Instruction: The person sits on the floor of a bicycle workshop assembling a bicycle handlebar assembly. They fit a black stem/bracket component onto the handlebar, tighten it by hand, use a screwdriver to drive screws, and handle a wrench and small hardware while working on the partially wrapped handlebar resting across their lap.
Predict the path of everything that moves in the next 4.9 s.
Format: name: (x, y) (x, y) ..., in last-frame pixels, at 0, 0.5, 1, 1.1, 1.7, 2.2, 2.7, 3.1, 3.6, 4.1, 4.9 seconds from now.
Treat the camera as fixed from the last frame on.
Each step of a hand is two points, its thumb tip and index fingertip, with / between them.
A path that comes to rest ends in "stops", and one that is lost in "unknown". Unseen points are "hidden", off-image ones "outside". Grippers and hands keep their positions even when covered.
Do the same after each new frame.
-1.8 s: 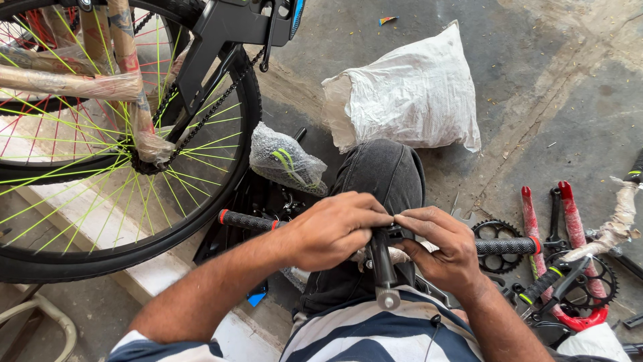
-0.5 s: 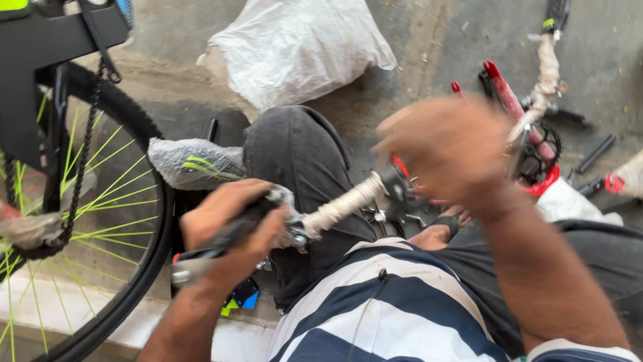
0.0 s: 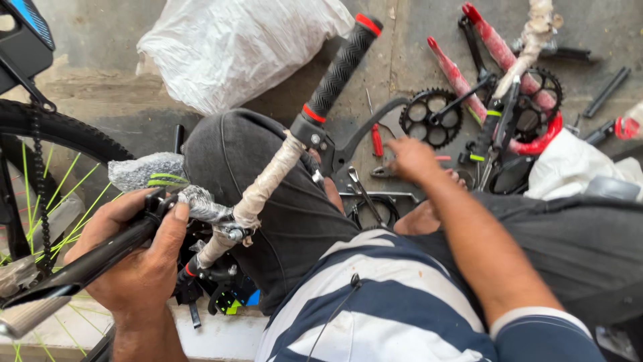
wrapped handlebar with black stem and red-trimmed grips: (237, 226) (231, 223) (225, 232) (225, 232) (220, 233) (217, 239) (217, 238) (218, 237) (213, 243) stops
red-handled screwdriver: (375, 126) (399, 123) (320, 174) (284, 190) (281, 204) (273, 217) (273, 210) (269, 210) (287, 210) (293, 206) (295, 205)
left hand: (179, 205)/(151, 195) (206, 191)/(175, 171) (197, 197)/(163, 175) (197, 198)/(163, 177) (192, 201)/(158, 180) (191, 205)/(157, 188) (191, 202)/(159, 186) (192, 201)/(160, 185) (190, 208)/(158, 191) stops
right hand: (379, 158)/(379, 134) (375, 117)/(393, 109) (333, 195)/(325, 166) (299, 215)/(286, 189) (286, 229)/(275, 199) (279, 241)/(259, 216) (286, 238)/(265, 217) (284, 235)/(260, 220) (290, 237)/(283, 203) (299, 229)/(293, 209) (299, 223)/(296, 201)

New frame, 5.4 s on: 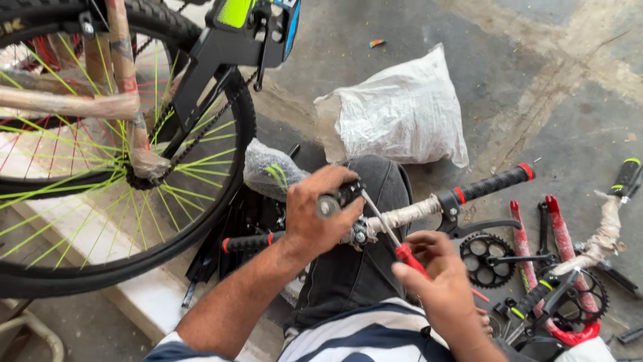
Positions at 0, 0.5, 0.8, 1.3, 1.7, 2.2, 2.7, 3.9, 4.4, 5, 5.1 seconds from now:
wrapped handlebar with black stem and red-trimmed grips: (359, 229) (359, 230) (358, 231) (358, 232) (356, 233) (361, 232) (358, 232) (352, 231) (338, 244) (272, 202) (283, 192)
red-handled screwdriver: (398, 246) (397, 245) (400, 245) (399, 244) (399, 242) (397, 244) (396, 243) (389, 208) (479, 223) (431, 266) (435, 265)
left hand: (361, 198)/(354, 179) (361, 198)/(354, 179) (363, 199)/(355, 179) (361, 198)/(353, 177) (360, 196)/(354, 177) (360, 196)/(353, 177) (357, 193)/(350, 174) (356, 211)/(359, 186) (321, 176)/(309, 155) (282, 162)/(259, 162) (298, 164)/(278, 160)
right hand: (407, 257)/(411, 241) (404, 258)/(412, 245) (408, 261)/(419, 243) (401, 259)/(409, 245) (402, 260)/(414, 240) (398, 255)/(402, 242) (397, 258)/(404, 237) (378, 224)/(388, 210) (468, 220)/(478, 214) (412, 264)/(425, 261) (415, 262)/(429, 260)

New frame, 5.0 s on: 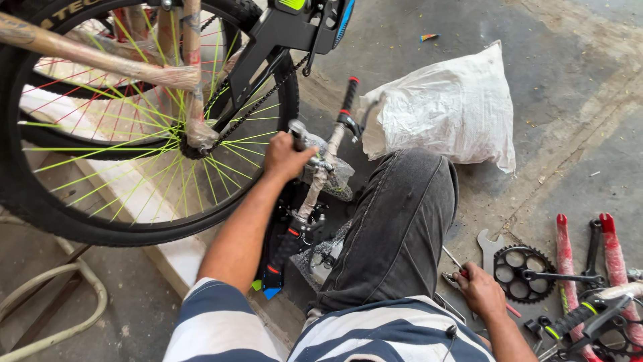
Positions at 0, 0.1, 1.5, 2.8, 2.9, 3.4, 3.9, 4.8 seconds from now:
wrapped handlebar with black stem and red-trimmed grips: (323, 171) (331, 172) (351, 165) (376, 121) stops
red-handled screwdriver: (461, 269) (466, 270) (367, 238) (470, 222) (463, 262) (479, 267) (467, 265) (467, 265)
left hand: (323, 145)/(301, 144) (338, 149)/(318, 143) (346, 172)/(334, 151) (345, 178)/(322, 138) (336, 173)/(313, 145) (490, 157)/(499, 153) (461, 264)/(475, 241) (449, 254)/(460, 234)
right hand: (443, 263)/(457, 261) (446, 261)/(461, 261) (379, 278)/(350, 247) (493, 245)/(500, 235) (488, 271)/(490, 264) (493, 265)/(504, 257) outside outside

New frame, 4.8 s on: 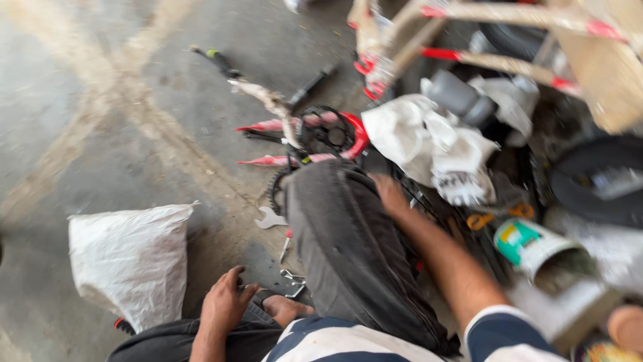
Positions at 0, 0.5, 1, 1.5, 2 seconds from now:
coil of black cable: hidden (406, 120) (236, 260) (239, 264) (177, 267)
left hand: (256, 286)/(242, 269) (253, 274)/(243, 255) (188, 275)/(208, 252) (225, 251)/(219, 242) (139, 279)/(154, 271)
right hand: (367, 179)/(374, 177) (435, 104)/(424, 116) (237, 218)/(234, 236) (219, 272)/(219, 263) (210, 281)/(209, 279)

